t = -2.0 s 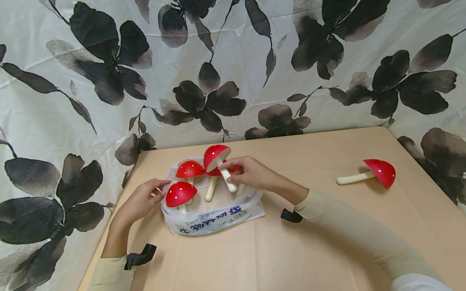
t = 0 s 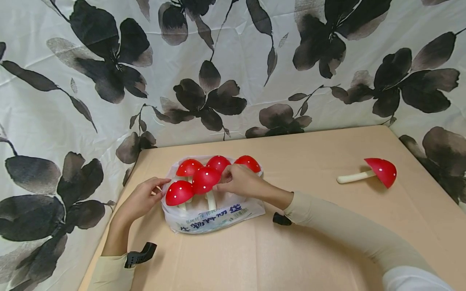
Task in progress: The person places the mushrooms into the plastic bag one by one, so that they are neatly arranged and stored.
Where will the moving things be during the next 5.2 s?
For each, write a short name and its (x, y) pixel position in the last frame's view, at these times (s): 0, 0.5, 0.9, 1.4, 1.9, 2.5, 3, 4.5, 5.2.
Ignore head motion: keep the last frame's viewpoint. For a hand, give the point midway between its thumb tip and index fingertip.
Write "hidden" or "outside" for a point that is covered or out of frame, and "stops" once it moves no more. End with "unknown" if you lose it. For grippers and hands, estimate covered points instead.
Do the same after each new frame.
right hand: (216, 186) (209, 179) (211, 182) (210, 183) (221, 184) (243, 178) (267, 172) (336, 173) (353, 184)

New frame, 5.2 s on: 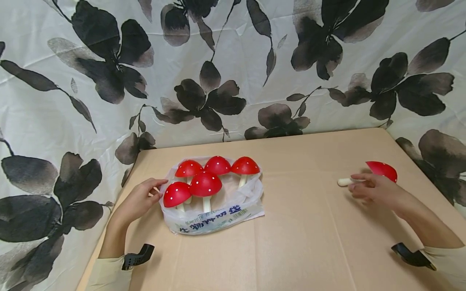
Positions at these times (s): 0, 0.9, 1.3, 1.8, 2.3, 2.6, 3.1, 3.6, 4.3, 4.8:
red-capped toy mushroom with white stem: (377, 175) (359, 159) (342, 152) (320, 143) (295, 141) (279, 140) (255, 145) (238, 153) (228, 164) (228, 166)
right hand: (351, 184) (347, 171) (337, 166) (313, 156) (291, 156) (277, 155) (255, 160) (235, 169) (231, 177) (231, 182)

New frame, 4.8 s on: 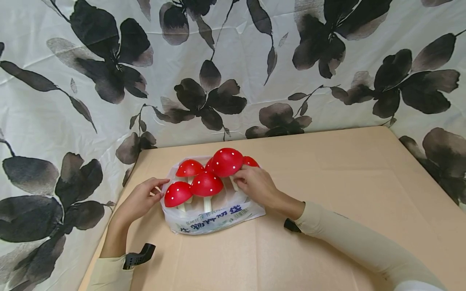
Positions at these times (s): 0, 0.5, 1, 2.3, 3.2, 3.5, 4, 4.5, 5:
red-capped toy mushroom with white stem: (229, 167) (230, 167) (233, 167) (226, 172) (229, 175) (228, 175) (229, 176) (235, 184) (238, 186)
right hand: (232, 183) (232, 189) (236, 189) (225, 191) (239, 197) (235, 169) (230, 170) (238, 179) (243, 182)

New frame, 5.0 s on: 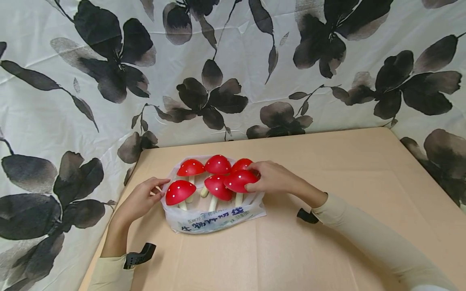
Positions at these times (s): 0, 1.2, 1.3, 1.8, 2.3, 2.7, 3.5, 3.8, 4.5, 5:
red-capped toy mushroom with white stem: (217, 191) (217, 191) (217, 191) (217, 191) (217, 191) (214, 194) (211, 193) (215, 193) (211, 196) (207, 190)
red-capped toy mushroom with white stem: (240, 184) (236, 191) (237, 191) (239, 192) (240, 195) stops
right hand: (245, 181) (240, 187) (239, 188) (239, 189) (228, 186) (217, 187) (216, 181) (227, 186) (210, 188) (199, 179)

